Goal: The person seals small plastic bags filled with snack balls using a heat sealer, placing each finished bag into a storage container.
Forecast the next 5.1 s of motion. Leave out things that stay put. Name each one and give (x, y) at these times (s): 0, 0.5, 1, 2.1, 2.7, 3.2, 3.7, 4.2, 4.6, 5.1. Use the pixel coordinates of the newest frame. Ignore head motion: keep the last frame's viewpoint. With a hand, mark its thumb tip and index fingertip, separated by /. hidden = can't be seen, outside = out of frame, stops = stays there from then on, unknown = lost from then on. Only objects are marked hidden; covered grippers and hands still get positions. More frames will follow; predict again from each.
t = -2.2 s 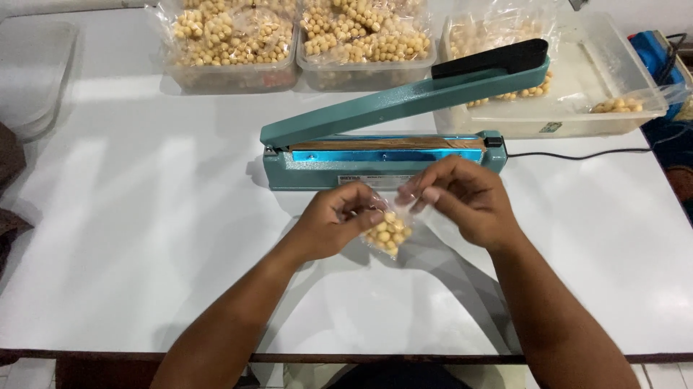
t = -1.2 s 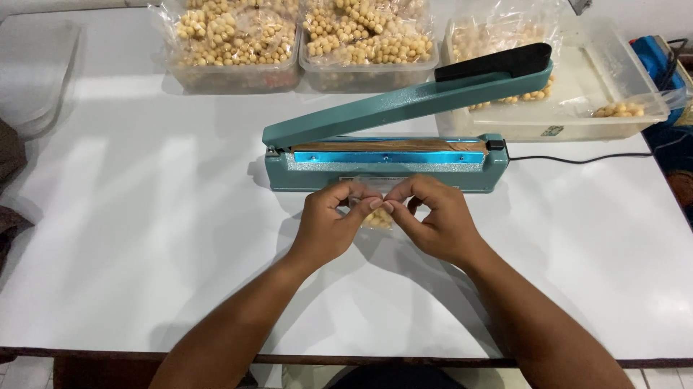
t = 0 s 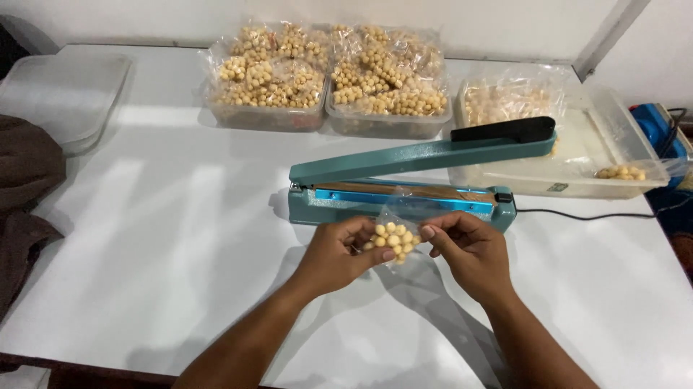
small clear bag of snack balls: (394, 234) (341, 82) (350, 86) (346, 82) stops
small clear bag of snack balls: (624, 172) (624, 172) (624, 172) (624, 172) (624, 170) (618, 164) (587, 185) (432, 249) (410, 251) (405, 253)
left hand: (398, 253)/(385, 239) (339, 83)/(320, 73) (348, 101)/(352, 85) (443, 294)/(445, 273) (432, 297)/(443, 269) (432, 300)/(444, 272) (444, 287)/(449, 257) (444, 278)/(445, 240) (423, 280)/(404, 228) (419, 280)/(405, 241)
right hand: (424, 227)/(424, 226) (427, 229)/(429, 222) (442, 221)/(444, 211) (605, 175)/(633, 170) (650, 170)/(651, 183) (658, 143)/(639, 143) (630, 161)/(626, 155) (476, 239)/(466, 213) (426, 285)/(421, 239) (422, 271)/(430, 240)

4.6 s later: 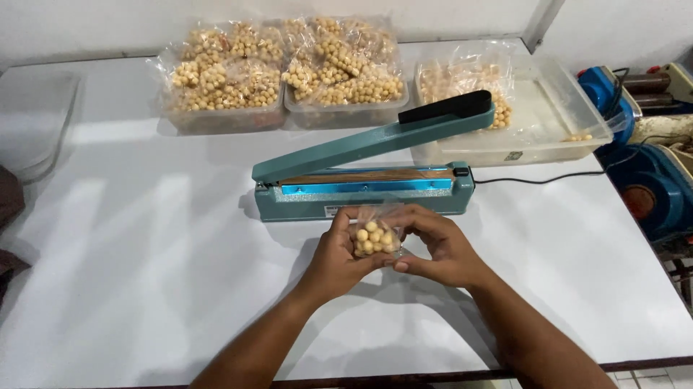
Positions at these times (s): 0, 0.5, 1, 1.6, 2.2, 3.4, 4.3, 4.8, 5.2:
small clear bag of snack balls: (375, 234) (372, 236) (374, 240) (374, 233) (371, 229) (373, 235) (374, 233) (368, 229) (364, 194)
left hand: (389, 260)/(368, 213) (386, 260)/(370, 226) (380, 265)/(374, 233) (377, 255)/(370, 222) (374, 253)/(365, 219) (375, 256)/(367, 225) (375, 258)/(367, 220) (368, 252)/(361, 215) (364, 199)/(357, 185)
right hand: (390, 264)/(383, 221) (388, 252)/(393, 222) (414, 224)/(411, 217) (386, 256)/(393, 242) (392, 251)/(383, 228) (386, 252)/(388, 233) (384, 250)/(386, 229) (376, 240)/(380, 221) (368, 206)/(373, 189)

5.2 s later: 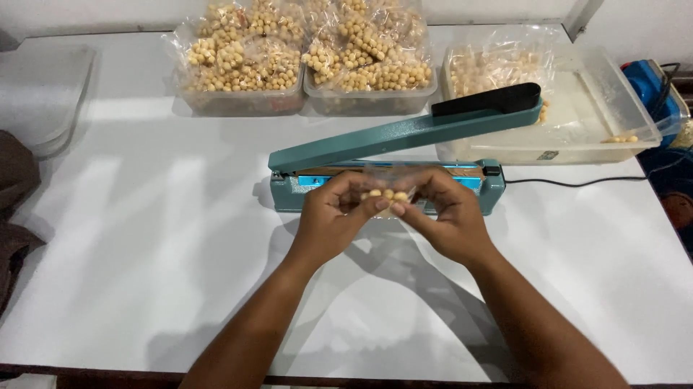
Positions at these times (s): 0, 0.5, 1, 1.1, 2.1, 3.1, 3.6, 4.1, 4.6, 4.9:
small clear bag of snack balls: (388, 193) (389, 211) (385, 204) (389, 201) (388, 203) (388, 211) (388, 212) (390, 212) stops
left hand: (388, 199)/(381, 183) (375, 195)/(383, 193) (367, 193)/(374, 197) (366, 191)/(374, 193) (363, 196)/(371, 192) (365, 191)/(371, 195) (361, 187)/(365, 192) (362, 190)/(362, 188) (396, 233)/(389, 206) (399, 233)/(389, 212)
right hand: (392, 207)/(398, 188) (404, 212)/(411, 208) (408, 207)/(410, 200) (414, 202)/(413, 196) (414, 200)/(412, 195) (415, 196)/(410, 198) (413, 189)/(411, 197) (421, 186)/(419, 193) (427, 181)/(424, 189) (428, 180)/(426, 186)

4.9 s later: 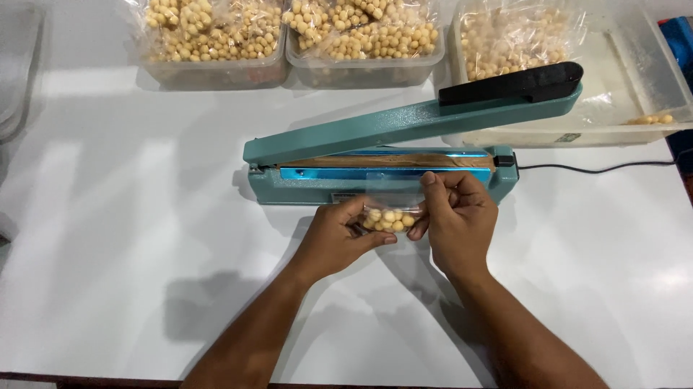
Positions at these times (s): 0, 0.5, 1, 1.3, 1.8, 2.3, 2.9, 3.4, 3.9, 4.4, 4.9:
small clear bag of snack balls: (390, 212) (384, 200) (361, 184) (357, 183) (354, 184) (342, 186) (342, 185) (350, 184) stops
teal heat sealer lever with black handle: (413, 121) (413, 121) (413, 121) (413, 121) (413, 121) (413, 121) (413, 121) (411, 121) (409, 125) (405, 139) (400, 147)
left hand: (395, 238)/(385, 212) (392, 222)/(380, 212) (367, 196)/(362, 199) (362, 193)/(356, 201) (360, 193)/(358, 199) (357, 196)/(353, 202) (355, 195)/(351, 204) (351, 193)/(353, 203) stops
right hand: (431, 178)/(428, 184) (459, 163)/(453, 168) (444, 172)/(442, 175) (436, 177)/(435, 177) (452, 178)/(451, 174) (379, 199)/(346, 173) (386, 210)/(347, 164) (426, 117)/(452, 44) (437, 95)/(454, 65) (444, 114)/(457, 82) (447, 128)/(454, 101)

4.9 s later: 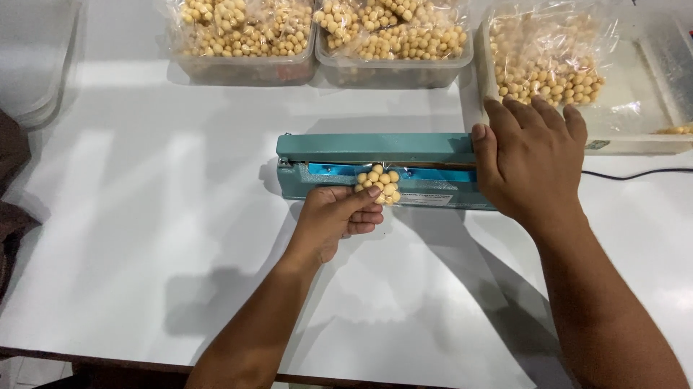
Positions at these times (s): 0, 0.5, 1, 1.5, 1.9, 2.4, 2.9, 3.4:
teal heat sealer lever with black handle: (428, 147) (426, 149) (423, 151) (417, 154) stops
left hand: (379, 189)/(381, 198) (379, 188)/(380, 196) (378, 188)/(381, 197) (365, 187)/(344, 177) (401, 208)/(369, 143) (395, 195)/(372, 145) (401, 198)/(378, 145) (405, 202)/(380, 145)
right hand: (483, 128)/(489, 102) (482, 130)/(486, 109) (481, 134)/(483, 114) (479, 137)/(479, 109) (477, 136)/(478, 108) (475, 136)/(475, 105) (437, 158)/(470, 105) (437, 152)/(473, 99)

